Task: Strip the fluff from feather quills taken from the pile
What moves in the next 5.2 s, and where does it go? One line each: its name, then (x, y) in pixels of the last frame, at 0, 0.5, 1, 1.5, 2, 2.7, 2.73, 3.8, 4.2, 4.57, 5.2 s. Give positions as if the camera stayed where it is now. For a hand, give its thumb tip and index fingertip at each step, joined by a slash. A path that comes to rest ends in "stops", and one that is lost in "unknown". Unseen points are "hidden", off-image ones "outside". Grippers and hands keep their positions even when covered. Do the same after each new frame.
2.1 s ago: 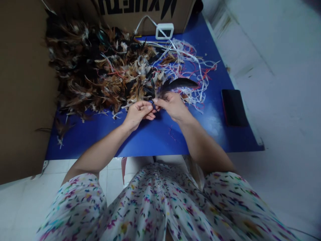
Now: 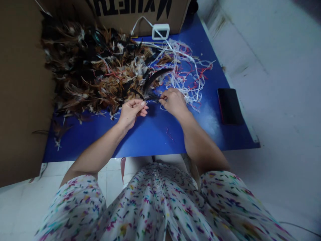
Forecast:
bunch of long black feathers: (152, 79) (151, 79) (150, 78) (155, 80) (156, 83) (157, 85) (159, 85) (142, 71) stops
curved black feather: (152, 97) (155, 85) (192, 57) (174, 83) (170, 86) (168, 87) (168, 87) hidden hidden hidden hidden
clump of dark feathers: hidden hidden hidden hidden hidden hidden hidden (147, 99) (147, 99) (149, 96) (159, 86)
left hand: (149, 100)/(143, 103) (148, 100)/(142, 104) (149, 101)/(143, 105) (151, 104)/(145, 107) (152, 104)/(145, 107) (151, 105)/(145, 108) (151, 104)/(145, 108) (142, 94)/(136, 101) stops
right hand: (160, 100)/(160, 101) (164, 92)/(163, 93) (172, 79)/(172, 83) (150, 99)/(155, 98) (147, 102)/(154, 100) (146, 101)/(153, 101) (147, 99)/(153, 99) (162, 93)/(158, 95) (152, 99)/(150, 97) (159, 92)/(156, 94) (172, 80)/(174, 77)

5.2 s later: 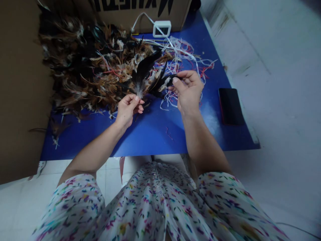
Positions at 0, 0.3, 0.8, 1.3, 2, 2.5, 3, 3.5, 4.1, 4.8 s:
bunch of long black feathers: (143, 69) (142, 69) (140, 67) (145, 72) (144, 74) (146, 76) (145, 76) (139, 68) (141, 71) (133, 69)
clump of dark feathers: (160, 84) (165, 82) (162, 87) (159, 93) (156, 106) (153, 101) (154, 96) (151, 101) (151, 102) (156, 99)
left hand: (142, 94)/(136, 101) (142, 94)/(136, 101) (141, 93)/(135, 99) (142, 95)/(137, 101) (141, 95)/(137, 101) (142, 96)/(137, 101) (142, 96)/(137, 102) (140, 93)/(134, 99) (140, 94)/(135, 100) (133, 88)/(130, 96)
right hand: (173, 79)/(175, 76) (183, 75)/(185, 71) (177, 75)/(178, 77) (168, 80)/(170, 78) (156, 107)/(155, 104) (159, 97)/(156, 98) (158, 94)/(155, 95) (158, 98)/(152, 100) (158, 97)/(152, 100) (163, 93)/(158, 96)

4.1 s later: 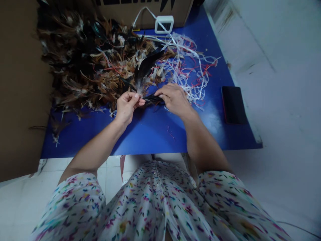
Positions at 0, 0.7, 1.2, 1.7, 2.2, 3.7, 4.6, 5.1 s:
bunch of long black feathers: (143, 68) (134, 66) (135, 65) (136, 60) (112, 49) (121, 53) (139, 59) (145, 62)
clump of dark feathers: (153, 100) (158, 97) (159, 91) (151, 92) hidden (155, 99) stops
broad black feather: hidden hidden hidden hidden hidden (156, 58) (179, 53) (180, 52)
left hand: (142, 91)/(136, 98) (134, 85)/(131, 94) (136, 86)/(131, 94) (134, 84)/(128, 93) (119, 79)/(119, 89) (126, 82)/(123, 91) (138, 91)/(132, 96) (143, 93)/(137, 99)
right hand: (160, 95)/(153, 98) (165, 91)/(160, 94) (165, 84)/(161, 83) (151, 78)/(149, 81) (150, 95)/(149, 96) (155, 62)/(159, 60) (172, 69)/(176, 77) (160, 78)/(161, 81)

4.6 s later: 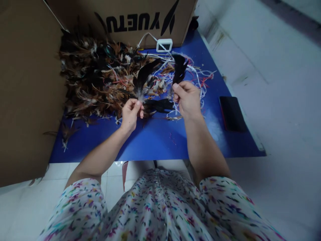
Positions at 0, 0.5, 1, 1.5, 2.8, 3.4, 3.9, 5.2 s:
bunch of long black feathers: (144, 75) (149, 77) (154, 79) (157, 82) (164, 85) (159, 80) (147, 68) (137, 66)
broad black feather: (179, 70) (179, 70) (175, 83) (170, 92) hidden hidden hidden hidden
left hand: (143, 101)/(137, 105) (148, 102)/(141, 108) (150, 104)/(144, 109) (151, 106)/(146, 110) (154, 109)/(152, 114) (151, 106)/(149, 110) (145, 97)/(142, 104) (139, 95)/(137, 102)
right hand: (173, 82)/(176, 89) (163, 90)/(163, 92) (156, 97)/(160, 97) (152, 98)/(157, 97) (147, 106)/(152, 111) (155, 97)/(154, 103) (158, 103)/(156, 102) (162, 95)/(160, 97)

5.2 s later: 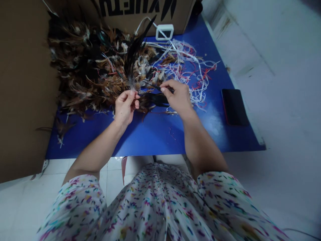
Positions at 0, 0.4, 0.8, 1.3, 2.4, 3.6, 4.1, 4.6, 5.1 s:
bunch of long black feathers: (133, 54) (138, 57) (146, 65) (144, 65) (154, 73) (155, 73) (155, 74) (157, 72) (161, 72)
slender black feather: (154, 86) (155, 97) (156, 97) (163, 89) (173, 76) (168, 81) (166, 75) hidden hidden
left hand: (137, 87)/(135, 95) (139, 89)/(136, 96) (143, 91)/(139, 97) (142, 93)/(141, 97) (148, 95)/(144, 102) (149, 98)/(146, 103) (151, 99)/(146, 103) (150, 98)/(146, 103) (153, 102)/(149, 105)
right hand: (161, 88)/(159, 90) (158, 95)/(157, 95) (158, 92)/(159, 93) (153, 89)/(154, 88) (150, 93)/(152, 93) (144, 96)/(150, 99) (143, 97)/(151, 100) (141, 104)/(150, 101) (142, 99)/(158, 102)

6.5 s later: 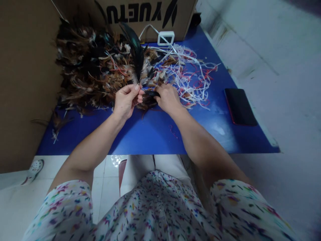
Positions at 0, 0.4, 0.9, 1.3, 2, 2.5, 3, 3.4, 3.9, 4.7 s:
bunch of long black feathers: (136, 55) (136, 54) (127, 53) (140, 55) (141, 60) (147, 63) (149, 63) (150, 64) (130, 53) (134, 51)
long arched black feather: hidden hidden (159, 80) (164, 87) (173, 85) (187, 67) (179, 76) (173, 78) hidden hidden
left hand: (143, 83)/(140, 88) (143, 83)/(140, 88) (139, 80)/(135, 88) (145, 85)/(139, 92) (144, 91)/(143, 94) (151, 93)/(147, 97) (152, 94)/(149, 99) (152, 94)/(148, 100) (141, 82)/(137, 91) (140, 82)/(138, 90)
right hand: (156, 97)/(153, 92) (159, 93)/(155, 93) (164, 80)/(162, 78) (163, 82)/(162, 83) (145, 92)/(148, 88) (148, 80)/(155, 88) (147, 87)/(151, 91) (144, 89)/(149, 92) (160, 91)/(157, 91) (164, 87)/(160, 86)

